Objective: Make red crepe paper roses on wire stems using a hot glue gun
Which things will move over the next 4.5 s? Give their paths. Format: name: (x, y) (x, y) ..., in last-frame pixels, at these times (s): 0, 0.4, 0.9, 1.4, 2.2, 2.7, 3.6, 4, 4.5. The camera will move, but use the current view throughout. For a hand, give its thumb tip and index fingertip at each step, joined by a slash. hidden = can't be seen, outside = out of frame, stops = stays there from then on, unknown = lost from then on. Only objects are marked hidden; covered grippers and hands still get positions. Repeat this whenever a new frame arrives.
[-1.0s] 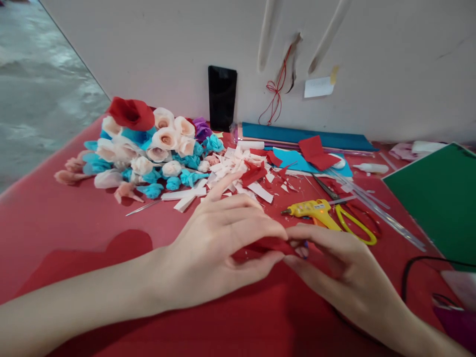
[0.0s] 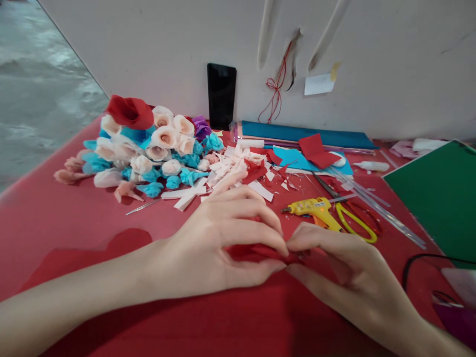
red crepe paper rose on wire stem: (254, 253) (256, 258) (255, 254) (260, 232) (257, 233) (261, 230) (295, 257) (283, 266) (285, 235)
left hand: (280, 254)/(284, 260) (282, 264)/(283, 265) (275, 248)/(283, 249) (275, 247)/(279, 249) (270, 246)/(278, 250) (278, 254)/(294, 234) (276, 240)/(298, 215) (260, 221)/(280, 212) (128, 234)/(139, 230)
right hand: (291, 262)/(287, 257) (292, 271)/(284, 259) (291, 257)/(287, 251) (290, 252)/(286, 245) (287, 255)/(286, 249) (291, 248)/(284, 240) (282, 243)/(270, 236) (284, 242)/(277, 236) (278, 248)/(289, 253)

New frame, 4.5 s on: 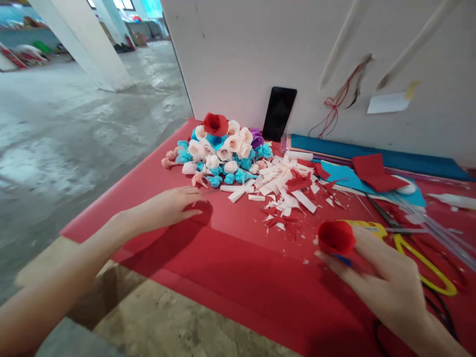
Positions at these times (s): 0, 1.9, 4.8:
red crepe paper petal: (199, 210) (215, 238) (230, 216)
left hand: (204, 209)/(209, 208) (221, 214)/(222, 220) (225, 237)/(233, 236)

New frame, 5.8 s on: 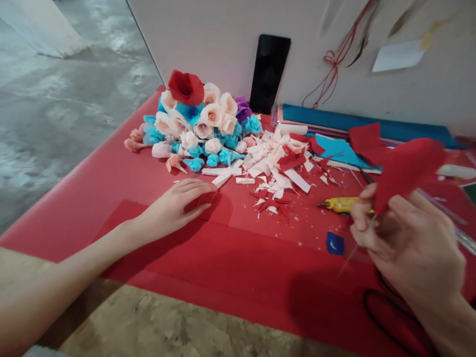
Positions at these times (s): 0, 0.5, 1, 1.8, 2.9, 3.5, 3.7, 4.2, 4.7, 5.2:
red crepe paper rose on wire stem: (408, 171) (392, 184) (329, 243) (388, 230) (376, 225) (350, 176) (346, 181) (356, 192) (350, 195) (309, 213)
red crepe paper petal: (208, 201) (216, 211) (215, 210) (390, 191) (360, 202) (380, 159) (376, 168) (379, 175) (385, 205) (343, 216)
left hand: (208, 205)/(216, 193) (203, 200)/(208, 200) (206, 203)/(209, 202) (372, 203)/(398, 174) (377, 251)/(395, 237) (358, 203)/(369, 210) (364, 205)/(378, 217) (367, 214)/(374, 227) (343, 226)/(355, 234) (308, 231)/(324, 219)
right hand: (381, 196)/(363, 200) (365, 209)/(354, 195) (348, 223)/(333, 213) (356, 246)/(348, 235) (354, 233)/(351, 254) (359, 227)/(381, 216) (369, 225)/(361, 217) (354, 226)/(342, 214) (357, 235)/(338, 226) (333, 243)/(319, 235)

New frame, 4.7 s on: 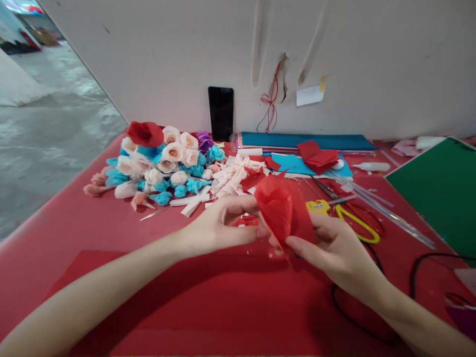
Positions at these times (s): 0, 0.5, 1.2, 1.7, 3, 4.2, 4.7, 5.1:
red crepe paper rose on wire stem: (274, 206) (256, 226) (252, 255) (251, 263) (241, 272) (239, 271) (235, 275) (234, 273)
red crepe paper petal: (296, 210) (280, 223) (268, 253) (267, 259) (252, 264) (251, 261) (249, 266) (246, 254)
left hand: (271, 233)/(278, 238) (255, 243)/(265, 229) (245, 264)/(255, 260) (245, 268)/(254, 261) (247, 273)/(247, 270) (247, 270)/(249, 264) (246, 271)/(247, 269) (245, 272)/(250, 271)
right hand: (284, 238)/(275, 233) (275, 248)/(268, 243) (267, 266)/(263, 263) (268, 267)/(269, 267) (266, 278)/(261, 273) (267, 277)/(264, 267) (274, 283)/(262, 270) (269, 252)/(268, 262)

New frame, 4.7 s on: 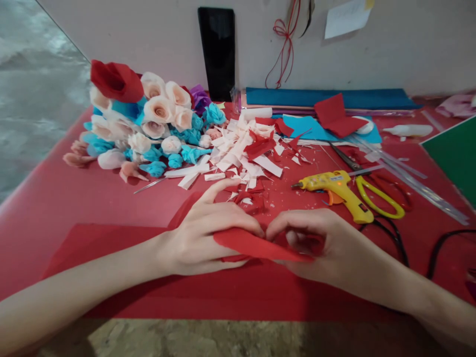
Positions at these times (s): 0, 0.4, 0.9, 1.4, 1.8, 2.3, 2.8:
red crepe paper rose on wire stem: (239, 255) (239, 254) (240, 254) (249, 238) (247, 235) (223, 214) (209, 224)
red crepe paper petal: (257, 245) (253, 232) (267, 219) (268, 214) (264, 207) (242, 176) (232, 161)
yellow hot glue gun: (334, 183) (334, 183) (334, 183) (335, 184) (333, 183) (409, 162) (378, 192)
left hand: (253, 252)/(254, 249) (251, 253)/(258, 252) (250, 251)/(261, 248) (248, 239)/(258, 236) (247, 234)/(258, 233) (218, 216)/(237, 213) (217, 215)/(229, 204)
right hand: (285, 264)/(272, 249) (283, 231)/(281, 243) (283, 213)/(304, 237) (347, 185)/(344, 176) (344, 196)/(348, 188) (353, 202)/(383, 180) (336, 217)/(380, 232)

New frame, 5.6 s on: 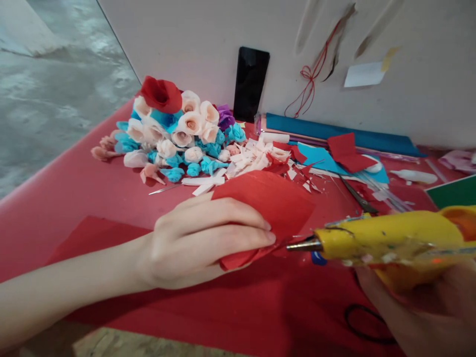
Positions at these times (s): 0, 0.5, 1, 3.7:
red crepe paper rose on wire stem: (243, 256) (244, 258) (243, 261) (256, 265)
red crepe paper petal: (271, 198) (272, 199) (273, 202) (282, 223)
yellow hot glue gun: (402, 243) (401, 237) (408, 245) (353, 211)
left hand: (258, 244)/(268, 238) (257, 248)/(270, 240) (252, 252)/(266, 244) (282, 281)/(290, 257)
right hand: (354, 256)/(403, 282) (358, 253)/(406, 282) (358, 255)/(404, 276) (312, 306)/(292, 285)

